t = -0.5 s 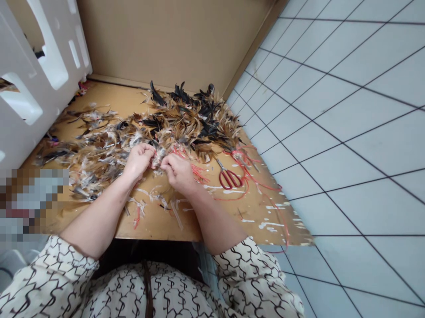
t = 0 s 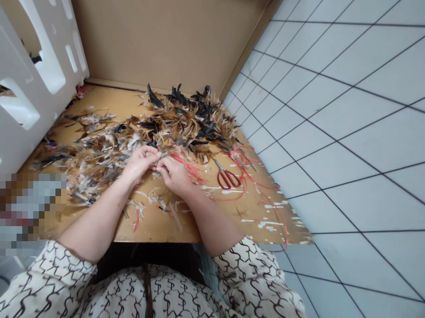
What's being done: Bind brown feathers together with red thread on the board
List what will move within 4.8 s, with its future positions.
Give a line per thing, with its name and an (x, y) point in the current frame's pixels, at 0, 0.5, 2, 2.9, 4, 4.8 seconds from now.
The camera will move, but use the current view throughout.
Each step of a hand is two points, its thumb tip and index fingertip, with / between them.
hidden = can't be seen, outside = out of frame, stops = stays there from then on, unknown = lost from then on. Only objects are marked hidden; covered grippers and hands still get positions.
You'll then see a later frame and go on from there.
small bunch of brown feathers: (160, 155) (169, 158) (178, 134) hidden hidden hidden
short piece of red thread: (158, 160) (163, 161) (180, 136) hidden hidden hidden
long red string: (247, 169) (247, 169) (247, 169) hidden (247, 177) (389, 118)
left hand: (164, 154)/(157, 153) (170, 163)/(161, 158) (154, 164)/(154, 166) (143, 156)/(150, 153) (142, 158)/(146, 156) (140, 158)/(143, 155)
right hand: (158, 167)/(157, 171) (161, 154)/(166, 167) (178, 127)/(181, 130) (147, 162)/(148, 156) (250, 183)/(248, 183) outside

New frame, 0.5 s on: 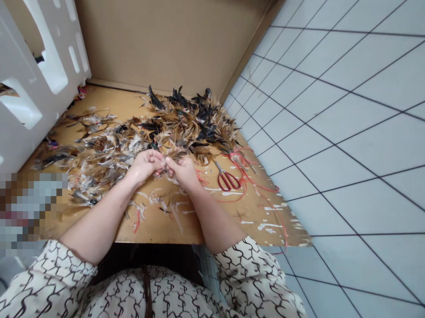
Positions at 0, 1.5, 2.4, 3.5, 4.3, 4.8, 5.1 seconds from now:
small bunch of brown feathers: (170, 159) (179, 135) hidden hidden hidden hidden hidden
short piece of red thread: (165, 162) (181, 138) hidden hidden hidden hidden hidden
long red string: (247, 170) (247, 170) hidden (247, 179) (388, 124) (299, 114) (273, 117)
left hand: (171, 164)/(162, 159) (155, 165)/(155, 167) (144, 157)/(151, 154) (143, 159)/(147, 157) stops
right hand: (162, 155)/(167, 168) (179, 129)/(182, 131) (147, 163)/(148, 156) (250, 185)/(247, 185) outside (322, 105)/(314, 105) (294, 113)/(294, 111)

